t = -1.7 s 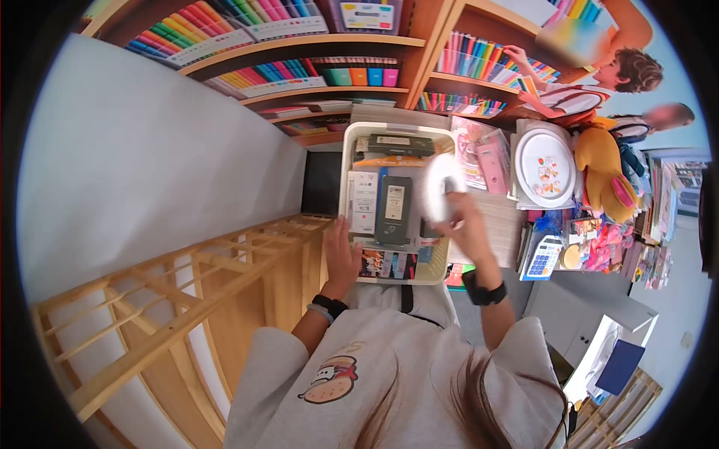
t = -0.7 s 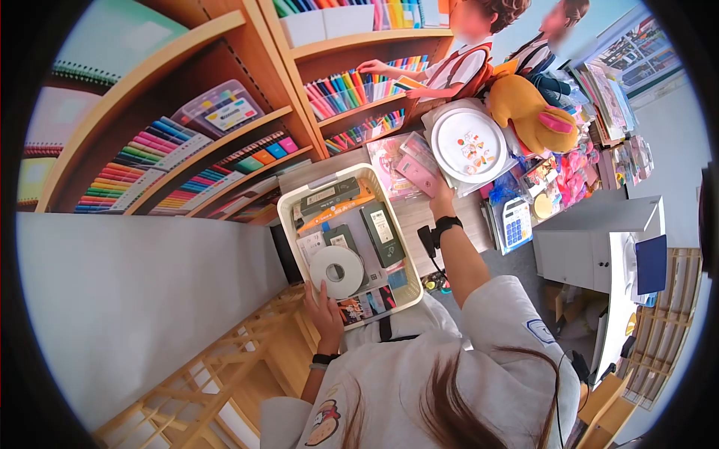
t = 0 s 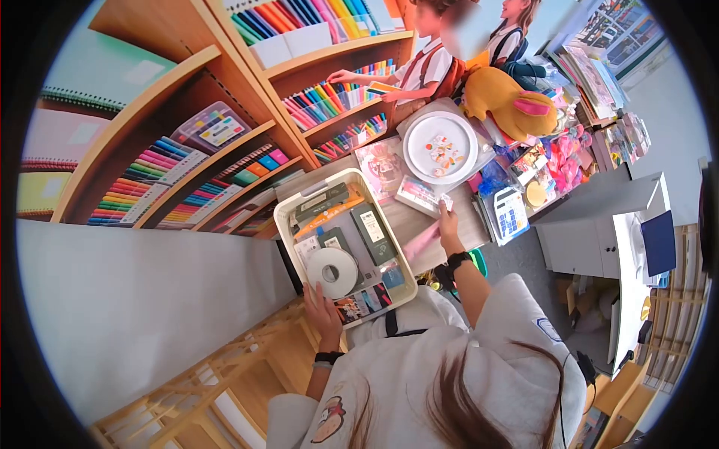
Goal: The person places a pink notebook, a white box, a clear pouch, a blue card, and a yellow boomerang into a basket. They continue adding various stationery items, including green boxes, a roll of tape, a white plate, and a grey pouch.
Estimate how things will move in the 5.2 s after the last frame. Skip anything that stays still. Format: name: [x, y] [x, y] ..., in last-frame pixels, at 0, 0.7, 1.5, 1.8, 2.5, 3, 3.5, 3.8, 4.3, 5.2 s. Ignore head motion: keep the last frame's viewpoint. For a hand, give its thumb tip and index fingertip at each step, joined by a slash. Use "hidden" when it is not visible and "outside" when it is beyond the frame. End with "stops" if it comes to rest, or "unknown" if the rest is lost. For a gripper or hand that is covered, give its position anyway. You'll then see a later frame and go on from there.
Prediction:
white labelled pen box: [422, 196] [418, 242] [320, 235] [313, 237] [314, 235] [311, 233] stops
flat pink box: [421, 241] [453, 293] [376, 277] [380, 282] [375, 279] [373, 273] [377, 254] [361, 246] [386, 264] [402, 283]
right hand: [441, 201]/[439, 204] [446, 235]/[443, 243] [340, 237]/[352, 226] [340, 244]/[348, 235] [334, 245]/[332, 227] [331, 239]/[330, 223] [365, 204]/[368, 208] [369, 217]/[374, 216] [408, 265]/[404, 254] [413, 282]/[414, 273]

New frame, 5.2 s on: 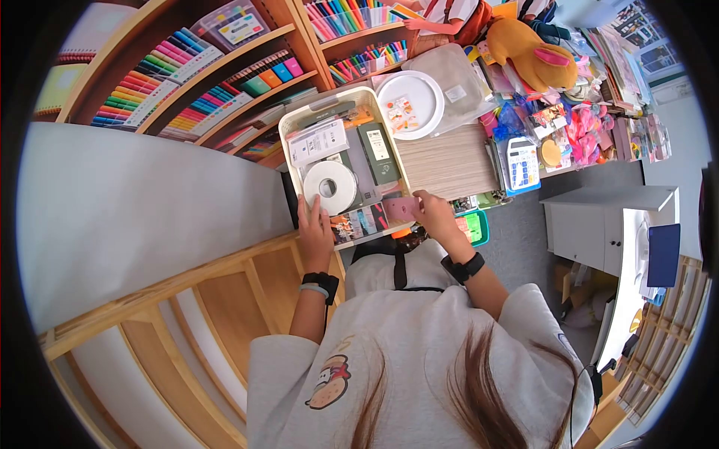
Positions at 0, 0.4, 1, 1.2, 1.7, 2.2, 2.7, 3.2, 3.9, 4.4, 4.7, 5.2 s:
flat pink box: [402, 209] [405, 214] [363, 173] [360, 154] stops
white plate: [409, 104] [409, 104] [409, 104] [409, 104] [409, 104] [414, 100] [443, 103] [356, 179] [343, 196] stops
clear sheet of orange stickers: [401, 114] [401, 114] [401, 114] [401, 114] [401, 114] [401, 114] [401, 114] [401, 114] [401, 114] [404, 110] [402, 113] [346, 188]
right hand: [414, 207]/[416, 198] [414, 213]/[419, 201] [385, 209]/[389, 193] [380, 207]/[382, 195] [415, 137]/[415, 140] [431, 118]/[429, 124] [480, 120]/[475, 125] [402, 176]/[398, 179] [401, 120]/[399, 115] [418, 113]/[414, 109] [425, 133]/[413, 124] [379, 199]/[370, 198]

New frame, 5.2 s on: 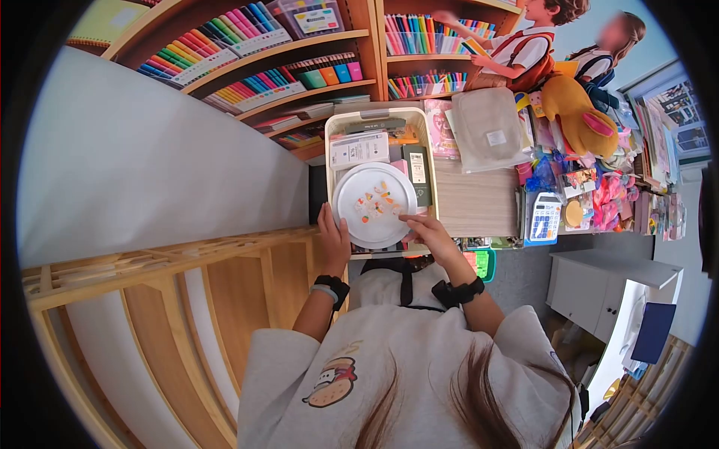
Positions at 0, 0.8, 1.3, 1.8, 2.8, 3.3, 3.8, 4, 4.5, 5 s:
grey mesh pouch: [489, 129] [489, 129] [496, 127] [499, 169] [392, 196] [381, 213] [379, 216] [383, 217] [375, 226] [376, 209]
left hand: [343, 221]/[329, 205] [348, 218]/[330, 204] [347, 220]/[328, 205] [345, 220]/[328, 205] [339, 220]/[327, 204] [342, 222]/[332, 208] [344, 220]/[333, 208] [345, 220]/[328, 209] [352, 246]/[340, 248] [342, 220]/[325, 208]
right hand: [410, 222]/[400, 218] [462, 169]/[463, 171] [496, 150]/[496, 152] [517, 187]/[516, 188] [422, 218]/[423, 209] [415, 247]/[412, 241] [418, 253]/[423, 243] [429, 199]/[434, 191] [412, 233]/[421, 231] [403, 232]/[409, 234]

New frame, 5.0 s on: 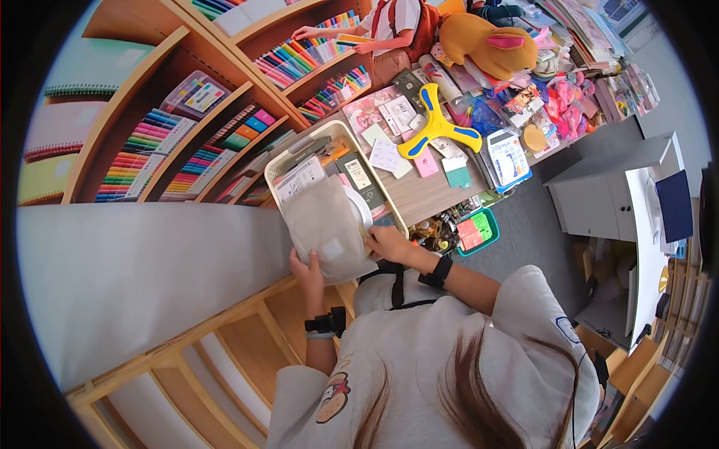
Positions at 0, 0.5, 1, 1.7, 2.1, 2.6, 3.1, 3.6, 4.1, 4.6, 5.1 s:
pink card packs with white backs: [385, 155] [380, 153] [387, 154] [387, 225] [384, 231] stops
long pale green box: [375, 137] [375, 137] [375, 137] [375, 137] [375, 137] [375, 137] [384, 154] [360, 160] stops
yellow and blue boomerang: [437, 126] [437, 126] [437, 126] [437, 126] [437, 126] [437, 126] [437, 126] [437, 126] [437, 126] [424, 129] [322, 175]
left hand: [311, 252]/[295, 247] [341, 260]/[304, 248] [348, 256]/[309, 241] [347, 252]/[307, 239] [347, 252]/[306, 238] [347, 251]/[307, 238] [347, 252]/[306, 238] [346, 252]/[306, 238] [346, 253]/[307, 239] [345, 253]/[306, 240] [320, 254]/[289, 249]
right hand: [366, 238]/[374, 237] [384, 173]/[389, 145] [382, 169]/[402, 141] [397, 230]/[398, 221] [387, 220]/[396, 220] [392, 202]/[404, 201] [386, 181]/[403, 180] [378, 173]/[390, 180] [384, 162]/[399, 167] [415, 160]/[425, 157] [359, 202]/[359, 197]

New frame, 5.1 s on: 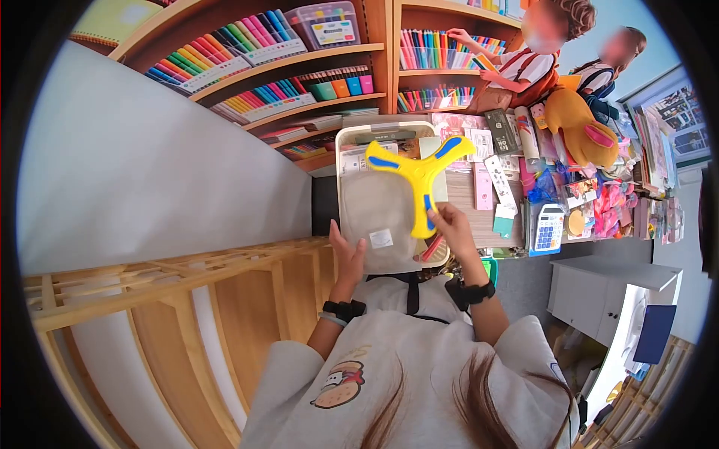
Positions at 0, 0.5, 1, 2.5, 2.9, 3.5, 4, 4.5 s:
yellow and blue boomerang: [420, 172] [405, 160] stops
narrow pink box: [482, 186] [482, 186] [484, 185] [445, 255] [440, 245] [441, 254] stops
left hand: [367, 240]/[334, 222] [383, 247]/[349, 221] [361, 245]/[331, 227] [371, 248]/[342, 233] stops
right hand: [432, 211]/[431, 206] [424, 185]/[423, 180] [473, 197]/[488, 193] [449, 234]/[445, 246] [443, 222]/[436, 233] [436, 244]/[438, 240] [493, 222]/[505, 220] [504, 223]/[508, 226]

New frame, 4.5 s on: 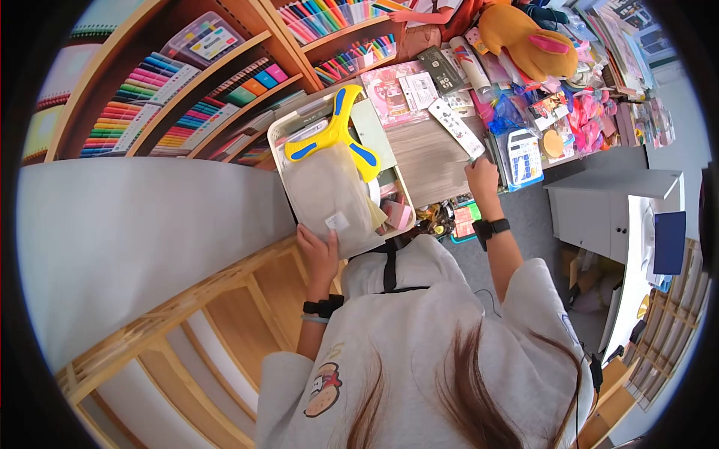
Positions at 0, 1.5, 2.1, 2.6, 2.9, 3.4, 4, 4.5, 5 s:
teal and white card pack: [475, 165] [394, 206] [391, 203] [391, 203] hidden hidden hidden hidden hidden
long green and white pen pack: [456, 128] [456, 128] [452, 123] [430, 143] [391, 167] [385, 172] stops
small packs with white barcode labels: [418, 91] [418, 91] [418, 91] [418, 91] [418, 91] [420, 91] [412, 104] [381, 104] [371, 124]
right hand: [468, 166]/[475, 167] [406, 196]/[412, 194] [454, 150]/[470, 134] [433, 169]/[436, 162] [406, 197]/[406, 187] [423, 109]/[439, 106] [424, 121]/[427, 127] [405, 119]/[409, 116] [393, 133]/[396, 129]

